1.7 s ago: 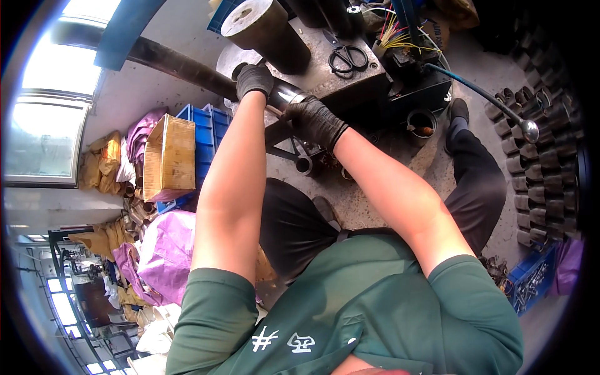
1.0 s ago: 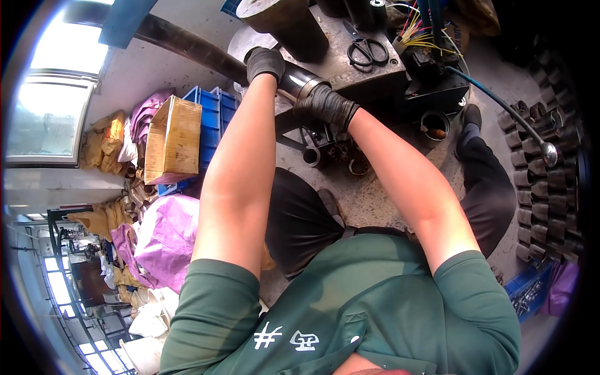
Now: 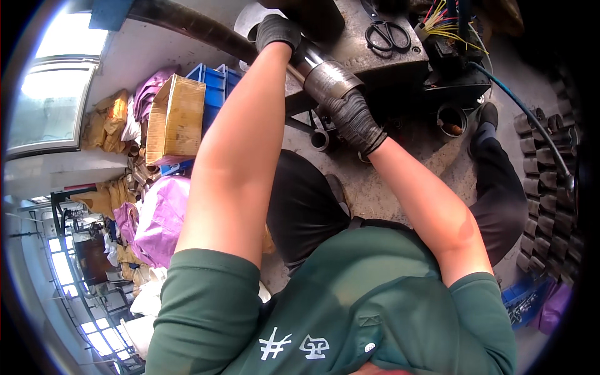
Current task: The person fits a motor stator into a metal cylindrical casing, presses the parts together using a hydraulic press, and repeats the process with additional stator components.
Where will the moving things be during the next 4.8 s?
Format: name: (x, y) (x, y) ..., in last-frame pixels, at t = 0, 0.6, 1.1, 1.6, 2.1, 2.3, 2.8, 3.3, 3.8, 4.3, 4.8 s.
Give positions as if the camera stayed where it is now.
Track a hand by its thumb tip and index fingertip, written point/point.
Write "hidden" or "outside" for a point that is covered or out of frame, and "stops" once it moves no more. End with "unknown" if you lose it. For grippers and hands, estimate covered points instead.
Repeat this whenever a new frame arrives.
shiny steel cylindrical casing: (304, 56) (303, 55) (281, 55) (281, 55) (281, 55) (281, 55) (282, 49) (379, 104) (460, 136) (551, 226) (517, 282)
dull steel sleeve tube: (330, 82) (420, 126) (426, 119) (357, 13) outside outside stops
left hand: (288, 29)/(283, 30) (277, 15)/(267, 15) (354, 70)/(348, 48) (348, 4)/outside outside outside (311, 54)/(272, 39) (390, 120)/(349, 67) (391, 147)/(404, 121) (380, 159)/(390, 146) (342, 156)/(350, 152)
right hand: (316, 110)/(318, 100) (409, 152)/(407, 122) (407, 144)/(395, 104) (393, 157)/(396, 125) (368, 185)/(381, 173) (369, 176)/(393, 173) (378, 178)/(377, 165) (402, 149)/(407, 91) (465, 150)/(460, 125) (549, 222)/(545, 226) (521, 278)/(515, 275)

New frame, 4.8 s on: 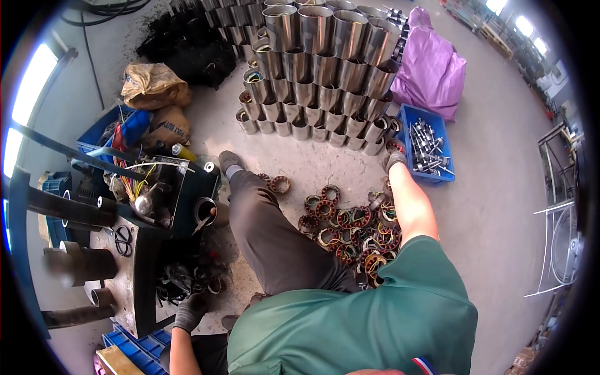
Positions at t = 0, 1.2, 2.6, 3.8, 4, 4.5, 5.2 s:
wound motor stator with lead wires: hidden hidden hidden (164, 273) (156, 283) (147, 280) (157, 273)
left hand: (205, 306)/(205, 299) (207, 306)/(203, 298) (203, 300)/(199, 287) (153, 295)/(158, 278) (142, 299)/(151, 280) (152, 294)/(143, 284) (186, 282)/(145, 275)
right hand: (392, 145)/(388, 153) (389, 148)/(390, 152) (381, 230)/(378, 228) (166, 268)/(154, 248) (156, 275)/(149, 255) (145, 242)/(149, 264) (152, 262)/(142, 259)

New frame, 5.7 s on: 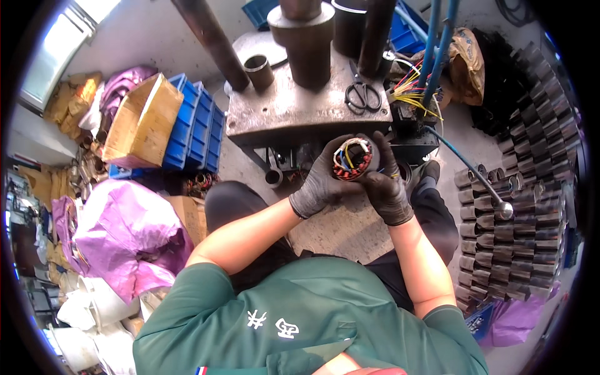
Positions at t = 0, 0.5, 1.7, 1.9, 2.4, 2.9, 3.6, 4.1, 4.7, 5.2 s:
wound motor stator with lead wires: (354, 158) (270, 14) outside outside outside outside stops
shiny steel cylindrical casing: hidden hidden hidden hidden hidden hidden (225, 263) (238, 258) (220, 169) (222, 28)
blue press lever with metal ball knob: (468, 163) (468, 163) (468, 163) (468, 163) (468, 163) (468, 163) (468, 163) (457, 160) (467, 111) (465, 122)
left hand: (360, 189)/(353, 137) outside outside outside outside (295, 5)/outside (244, 267)/(236, 260) (253, 259)/(237, 261) (207, 172)/(208, 178) (232, 27)/(248, 13)
right hand: (374, 178)/(375, 134) (332, 199)/(335, 177) (330, 219)/(330, 203) (328, 215)/(328, 202) (330, 216)/(331, 203) (343, 212)/(341, 201) (423, 200)/(414, 181) (496, 193)/(505, 177) (499, 86)/(528, 78) (496, 95)/(535, 100)

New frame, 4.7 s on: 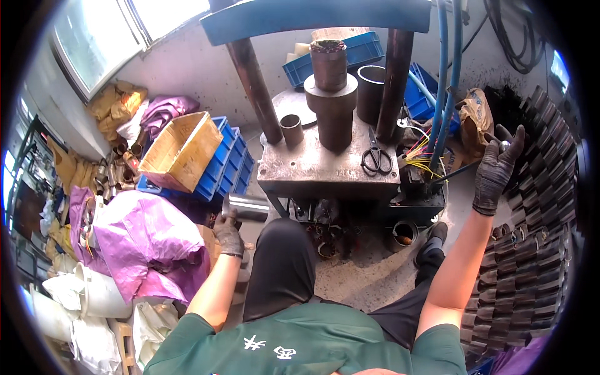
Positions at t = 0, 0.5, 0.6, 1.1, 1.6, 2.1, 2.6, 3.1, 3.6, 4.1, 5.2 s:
shiny steel cylindrical casing: (246, 208) (267, 88) (259, 67) (283, 38) (306, 24) (316, 25) (316, 27) (328, 28) (327, 29) (329, 30) (332, 32)
blue press lever with metal ball knob: (466, 168) (462, 177) (461, 178) (460, 180) (461, 180) (471, 194) (470, 196) (451, 223) (448, 223) (446, 230) (444, 215)
left hand: (233, 208)/(233, 214) (276, 89)/(289, 78) (269, 69)/(277, 63) (289, 31)/(283, 35) (318, 26)/(303, 19) (330, 30)/(307, 21) (333, 51)/(310, 42) (345, 61)/(333, 51) (345, 60)/(325, 51) (346, 60)/(324, 51) (350, 61)/(330, 50)
right hand: (494, 139)/(520, 125) (488, 149)/(526, 144) (487, 146)/(526, 143) (488, 148)/(521, 141) (489, 148)/(515, 137) (502, 161)/(501, 148) (494, 166)/(500, 139) (448, 281)/(457, 266) (449, 281)/(455, 272) (442, 283)/(451, 286) (450, 269)/(452, 253)

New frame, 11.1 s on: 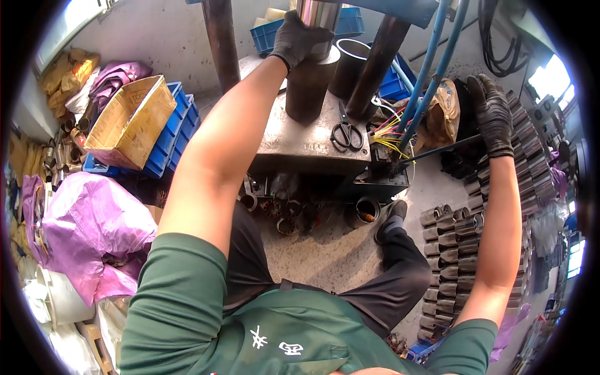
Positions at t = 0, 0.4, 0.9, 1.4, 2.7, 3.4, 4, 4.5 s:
dull steel sleeve tube: hidden hidden hidden hidden (336, 44) (315, 35) stops
shiny steel cylindrical casing: (319, 16) (292, 75) (280, 109) (292, 108) (254, 94) (348, 175) (447, 248) (429, 346)
blue press lever with metal ball knob: (447, 148) (451, 157) (419, 187) (447, 210) stops
left hand: (324, 33)/(296, 21) (308, 76)/(300, 58) (281, 105)/(291, 98) (288, 106)/(289, 100) (234, 91)/(266, 80) (344, 191)/(353, 145) (310, 217)/(328, 202) (281, 219)/(295, 206)
right hand: (465, 80)/(481, 75) (478, 107)/(500, 93) (395, 216)/(409, 177) (329, 110)/(309, 117) (322, 55)/(346, 40) (353, 192)/(346, 171) (445, 254)/(439, 256) (430, 337)/(429, 335)

